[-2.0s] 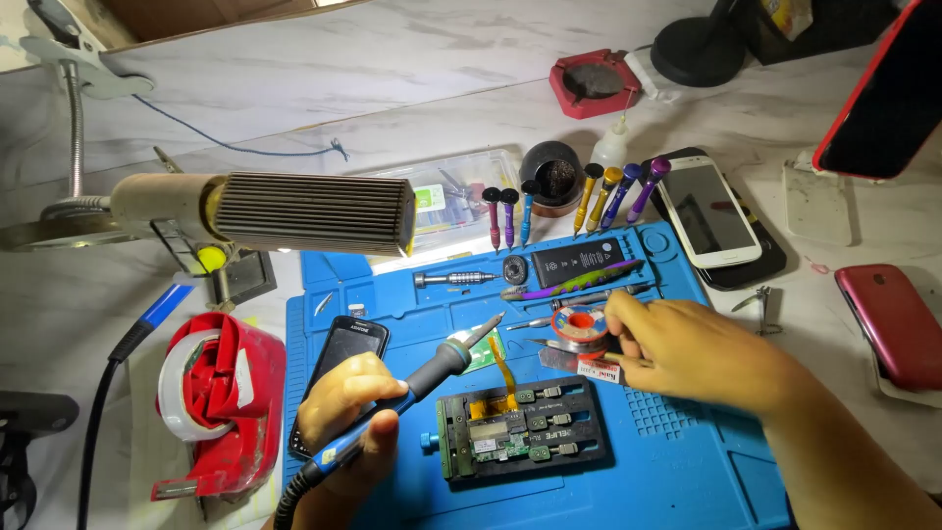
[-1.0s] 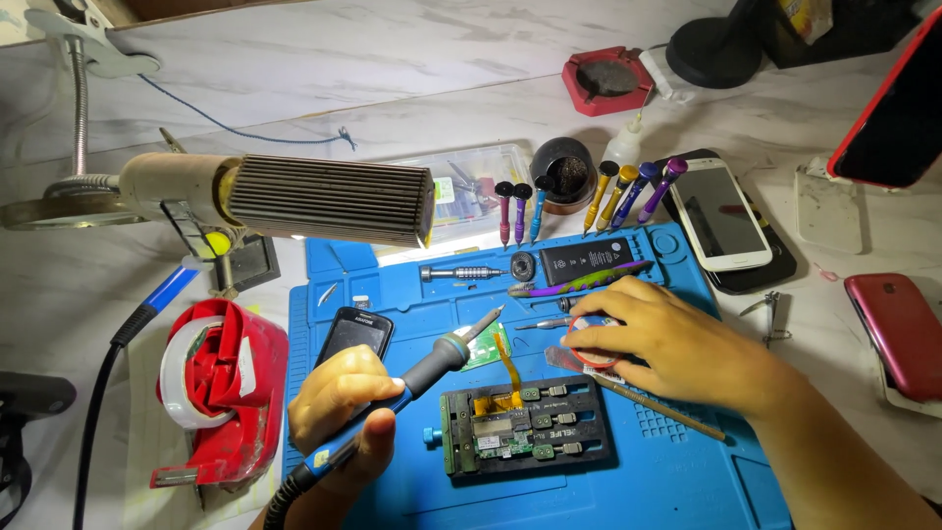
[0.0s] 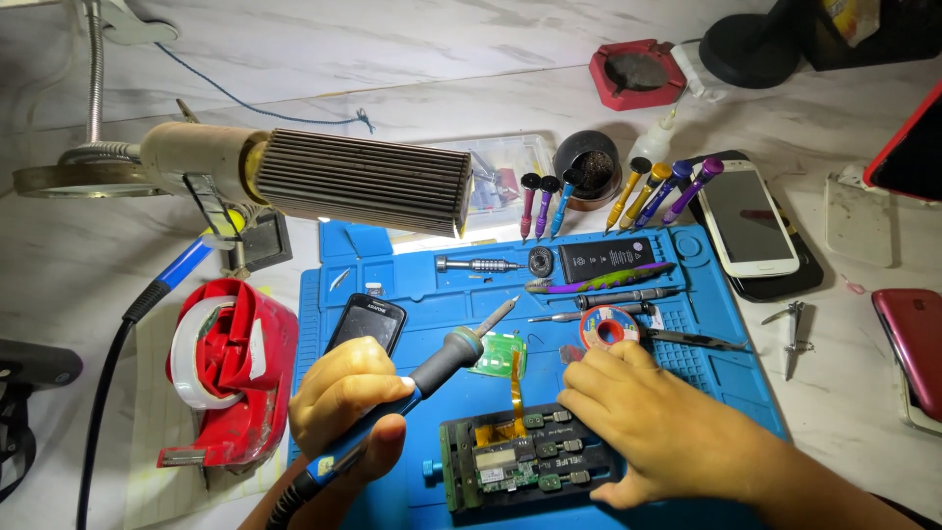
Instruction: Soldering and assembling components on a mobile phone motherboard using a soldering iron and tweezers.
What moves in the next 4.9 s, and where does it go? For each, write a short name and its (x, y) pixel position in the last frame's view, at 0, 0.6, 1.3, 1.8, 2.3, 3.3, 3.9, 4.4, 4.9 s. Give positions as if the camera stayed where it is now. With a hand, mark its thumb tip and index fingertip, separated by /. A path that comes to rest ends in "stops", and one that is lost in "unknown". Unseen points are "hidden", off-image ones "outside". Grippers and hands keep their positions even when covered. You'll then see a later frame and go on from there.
left hand: (397, 421)/(410, 390) (406, 427)/(417, 394) (371, 414)/(395, 400) (393, 400)/(406, 397) (399, 404)/(414, 400) (405, 404)/(415, 401) (381, 357)/(398, 381) (392, 342)/(400, 374) (397, 344)/(408, 376)
right hand: (598, 505)/(568, 404) (603, 521)/(597, 426) (605, 403)/(589, 362) (587, 364)/(574, 335) (597, 358)/(600, 343) (581, 368)/(557, 354) (551, 356)/(554, 366) stops

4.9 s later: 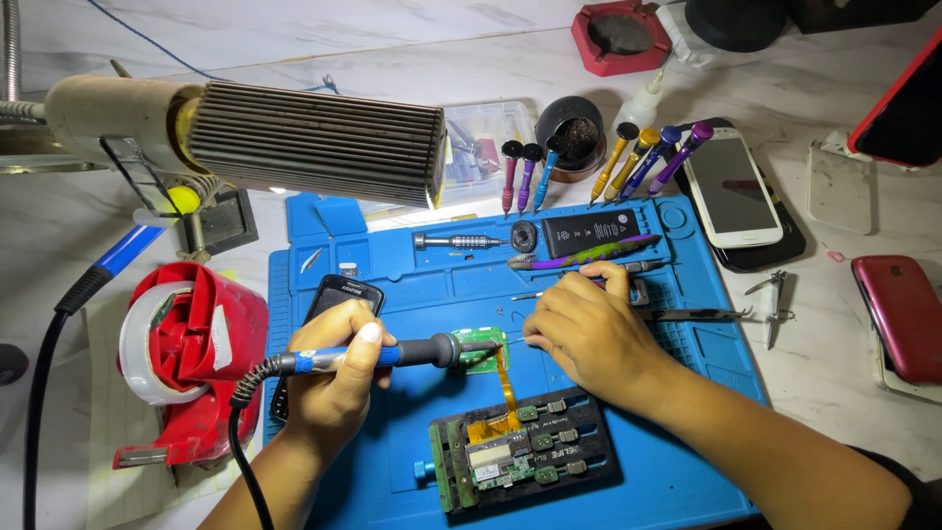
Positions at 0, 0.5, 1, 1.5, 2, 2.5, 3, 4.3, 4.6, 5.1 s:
piece of solder wire: (517, 342) (516, 341) (517, 341) (518, 341) (517, 341) (517, 342) (517, 341) (524, 345) (525, 350) (547, 355)
right hand: (530, 334)/(536, 341) (530, 331)/(536, 341) (531, 331)/(537, 341) (529, 333)/(536, 340) (529, 333)/(536, 340) (529, 335)/(536, 342) (529, 335)/(536, 342) (531, 341)/(528, 332) (529, 349)/(551, 343) (561, 354)/(564, 349)

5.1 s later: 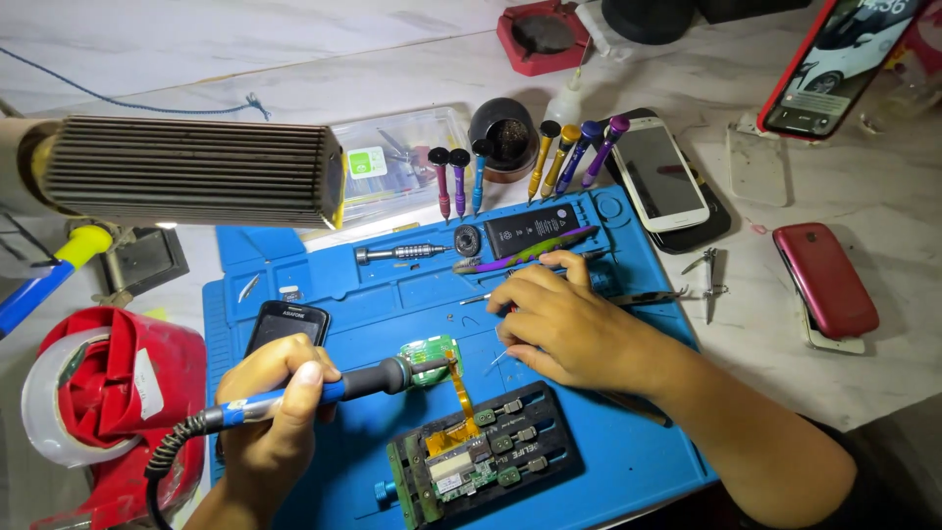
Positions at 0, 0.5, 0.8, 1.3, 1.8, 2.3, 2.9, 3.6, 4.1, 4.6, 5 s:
piece of solder wire: (499, 358) (499, 347) (480, 352) (469, 353) stops
right hand: (513, 355)/(514, 351) (507, 337)/(514, 346) (498, 331)/(500, 347) (485, 343)/(486, 351) (491, 336)/(489, 343) (487, 333)/(491, 337) (486, 332)/(492, 340) (486, 334)/(490, 339) (489, 340)/(491, 343) stops

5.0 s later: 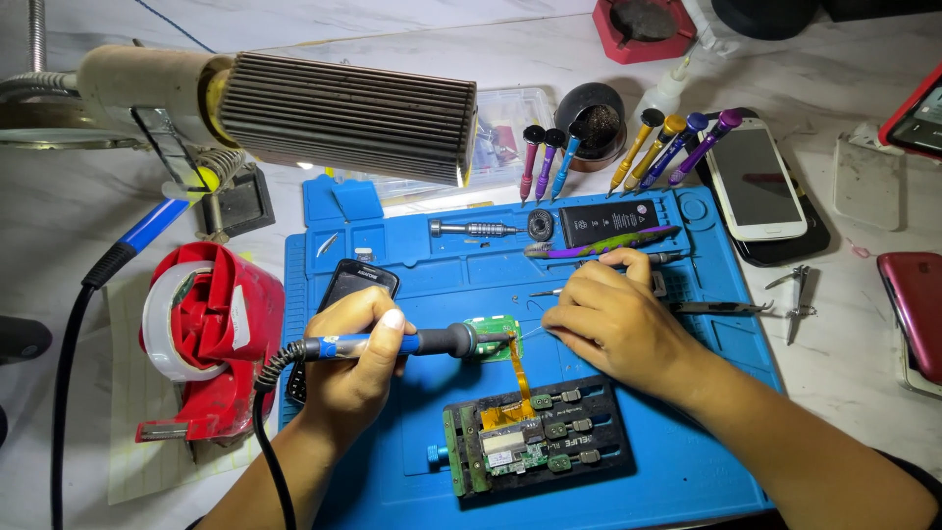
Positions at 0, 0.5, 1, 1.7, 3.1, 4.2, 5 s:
left hand: (396, 314)/(404, 349) (400, 318)/(408, 350) (403, 325)/(410, 353) stops

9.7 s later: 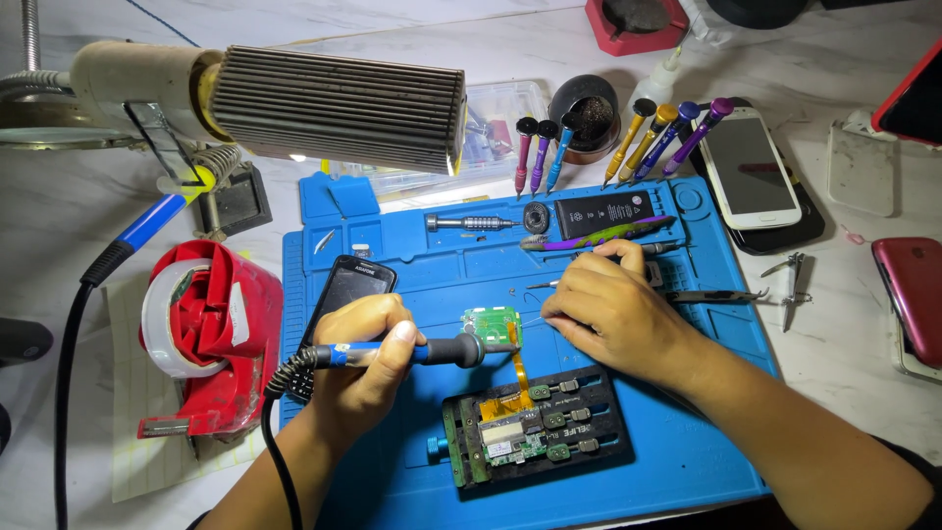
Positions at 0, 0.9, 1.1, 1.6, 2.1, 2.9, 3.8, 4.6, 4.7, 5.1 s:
blue and grey soldering iron: (417, 352) (411, 341) (413, 345) (408, 341) (409, 341) (410, 340) (409, 340) (405, 335) (406, 336) (411, 341)
left hand: (407, 318)/(418, 352) (398, 307)/(413, 340) (401, 310)/(416, 344) (394, 304)/(409, 340) (393, 304)/(411, 339) (396, 306)/(411, 339) (393, 305)/(412, 338) (387, 301)/(405, 334) (389, 303)/(407, 335) (396, 309)/(409, 345)

